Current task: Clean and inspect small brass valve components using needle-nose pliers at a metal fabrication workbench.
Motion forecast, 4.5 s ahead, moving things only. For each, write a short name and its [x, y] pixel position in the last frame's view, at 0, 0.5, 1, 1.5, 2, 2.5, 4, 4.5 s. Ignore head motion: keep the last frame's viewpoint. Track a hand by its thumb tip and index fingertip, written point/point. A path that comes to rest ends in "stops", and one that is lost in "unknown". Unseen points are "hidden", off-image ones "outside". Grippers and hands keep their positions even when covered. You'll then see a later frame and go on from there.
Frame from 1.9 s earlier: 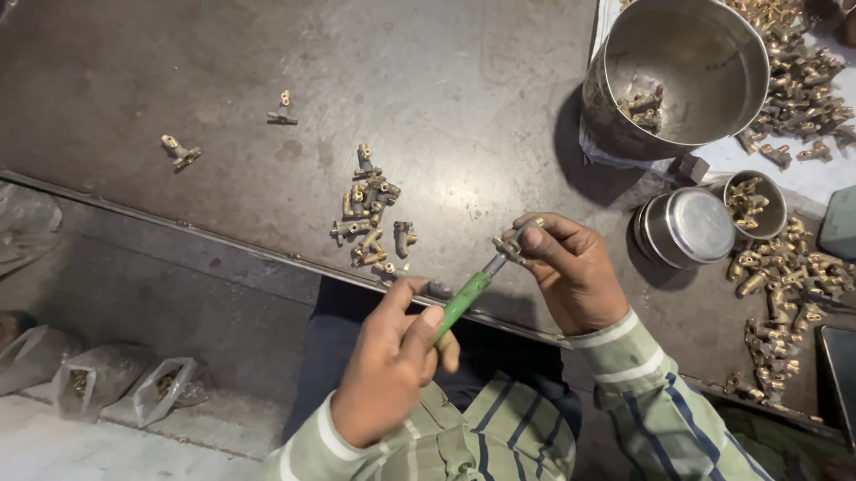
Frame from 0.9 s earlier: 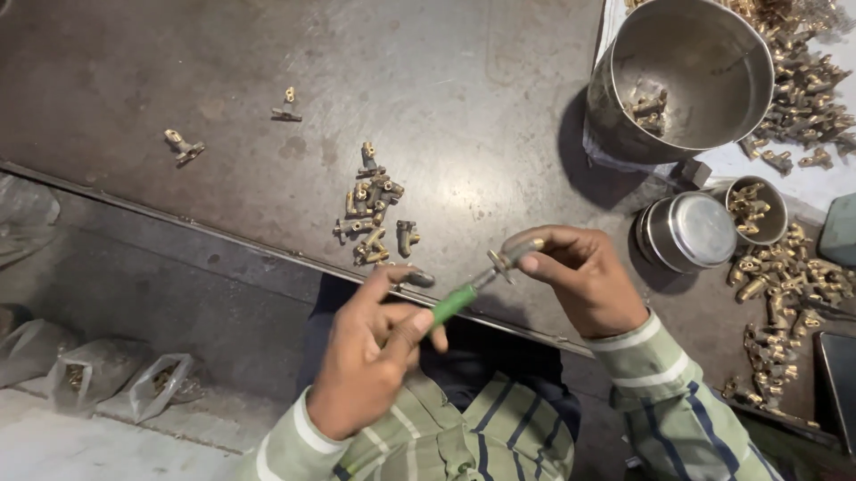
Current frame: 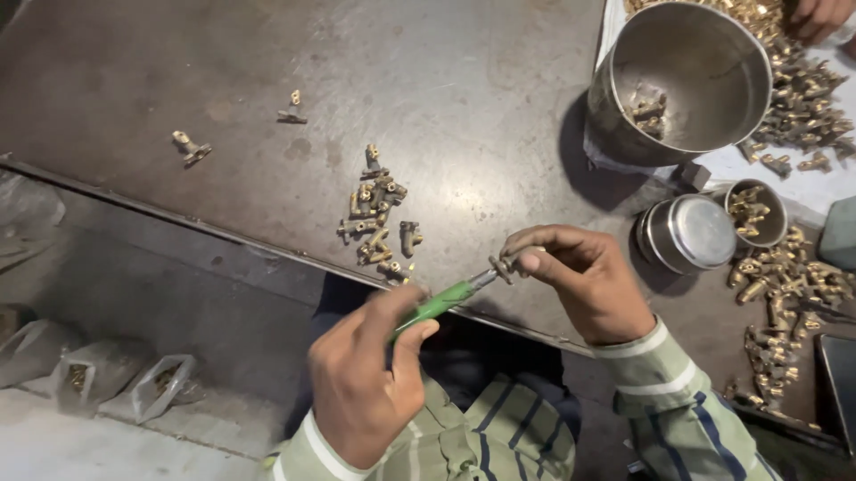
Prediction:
green-handled metal tool: [443, 302] [439, 301] [400, 330] [391, 295] [436, 292] [369, 339] [563, 349] [555, 335]
small brass valve: [512, 262] [692, 111] hidden hidden hidden hidden hidden hidden
small brass valve: [409, 237] [409, 237] [409, 237] [478, 225] [488, 242] [406, 293] hidden hidden
left hand: [423, 321]/[415, 289] [429, 310]/[405, 271] [390, 344]/[368, 310] [384, 307]/[360, 272] [437, 309]/[425, 266] [363, 355]/[350, 325] [413, 312]/[478, 246] [476, 323]/[454, 229]
right hand: [526, 260]/[512, 252] [701, 106]/[702, 95] [433, 233]/[438, 213] [493, 234]/[485, 215] [501, 267]/[491, 247] [519, 257]/[506, 249] [544, 299]/[512, 271] [545, 281]/[514, 260]

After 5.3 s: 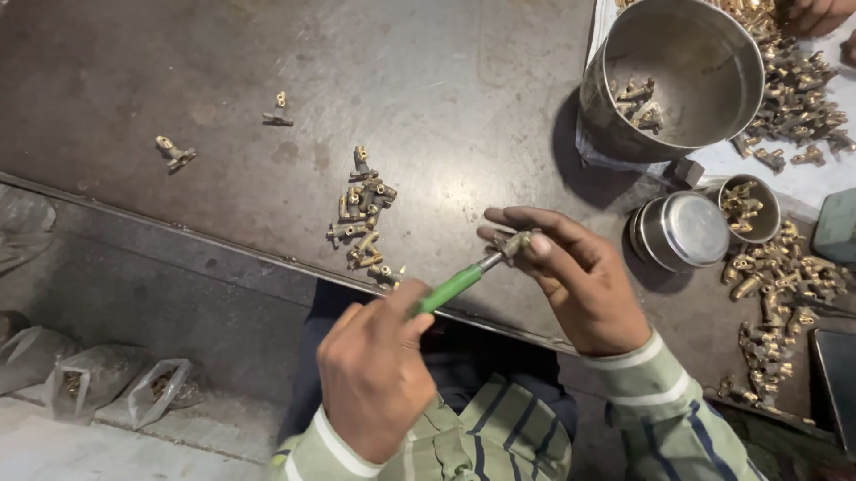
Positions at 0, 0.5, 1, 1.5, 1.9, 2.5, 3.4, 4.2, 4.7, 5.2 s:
green-handled metal tool: [448, 290] [428, 309] [445, 304] [447, 302] [437, 303] [451, 319] [426, 307] [373, 349] [378, 321] [415, 306]
small brass valve: [516, 244] [512, 262] [507, 247] [512, 248] [511, 250] [567, 217] [511, 256] hidden hidden hidden
small brass valve: [384, 275] [384, 275] [384, 275] [384, 275] [384, 275] [384, 275] [384, 275] [384, 275] [446, 250] [469, 269]
left hand: [418, 317]/[419, 286] [398, 320]/[386, 276] [419, 327]/[409, 282] [436, 314]/[426, 282] [423, 310]/[407, 267] [420, 321]/[433, 292] [416, 316]/[389, 275] [363, 362]/[339, 333] [363, 333]/[337, 300] [389, 342]/[412, 293]
right hand: [536, 241]/[509, 217] [537, 255]/[515, 230] [528, 241]/[511, 235] [538, 241]/[520, 235] [531, 244]/[506, 239] [581, 224]/[560, 215] [527, 262]/[514, 242] [409, 270]/[404, 249] [464, 243]/[461, 240] [484, 259]/[485, 256]

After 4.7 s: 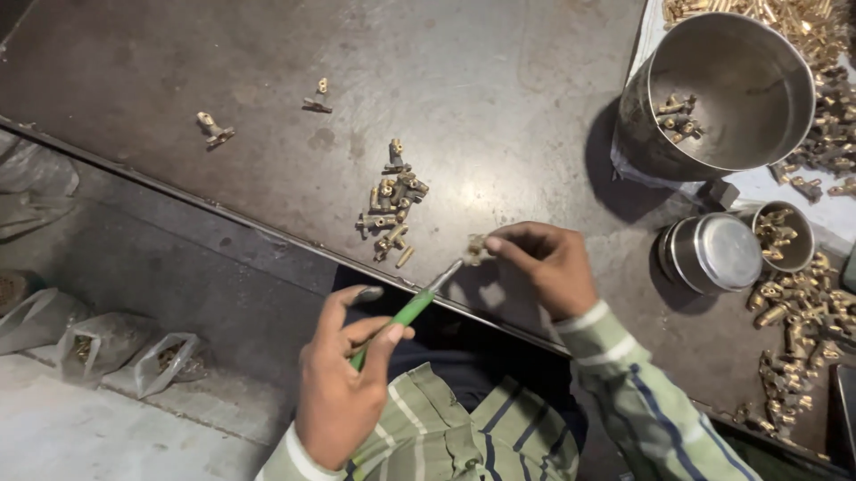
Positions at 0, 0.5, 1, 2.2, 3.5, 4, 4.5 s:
green-handled metal tool: [408, 314] [451, 303] [411, 340] [573, 359] [561, 343] [469, 287] [472, 299]
small brass valve: [476, 250] [505, 272] [469, 288] hidden hidden [574, 245] [581, 259]
left hand: [393, 325]/[369, 289] [421, 336]/[451, 290] [401, 357]/[375, 326] [469, 341]/[479, 238] [443, 283]/[468, 210] [434, 311]/[418, 282] [438, 309]/[435, 277]
right hand: [495, 245]/[491, 241] [516, 263]/[516, 260] [515, 268]/[506, 261] [547, 312]/[525, 275] [552, 287]/[526, 256] [601, 226]/[569, 215] [587, 264]/[559, 220]

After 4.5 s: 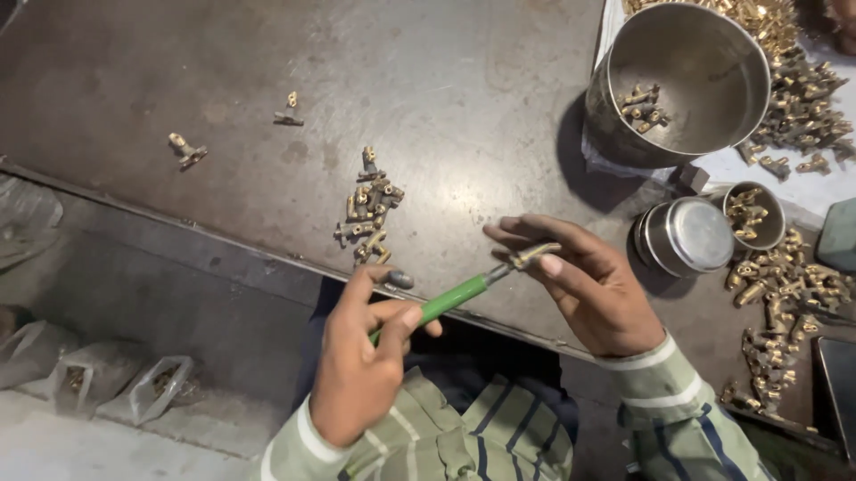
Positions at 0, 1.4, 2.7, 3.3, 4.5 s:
green-handled metal tool: [445, 302] [455, 299] [457, 313] [455, 297] [426, 311]
small brass valve: [532, 255] [521, 252] [563, 232] [529, 240] [518, 266]
left hand: [413, 314]/[408, 283] [451, 312]/[432, 274] [430, 325]/[424, 284] [438, 326]/[425, 297] [412, 324]/[385, 274]
right hand: [548, 259]/[521, 219] [544, 237]/[525, 237] [592, 228]/[569, 212] [548, 226]/[522, 213] [527, 278]/[514, 256]

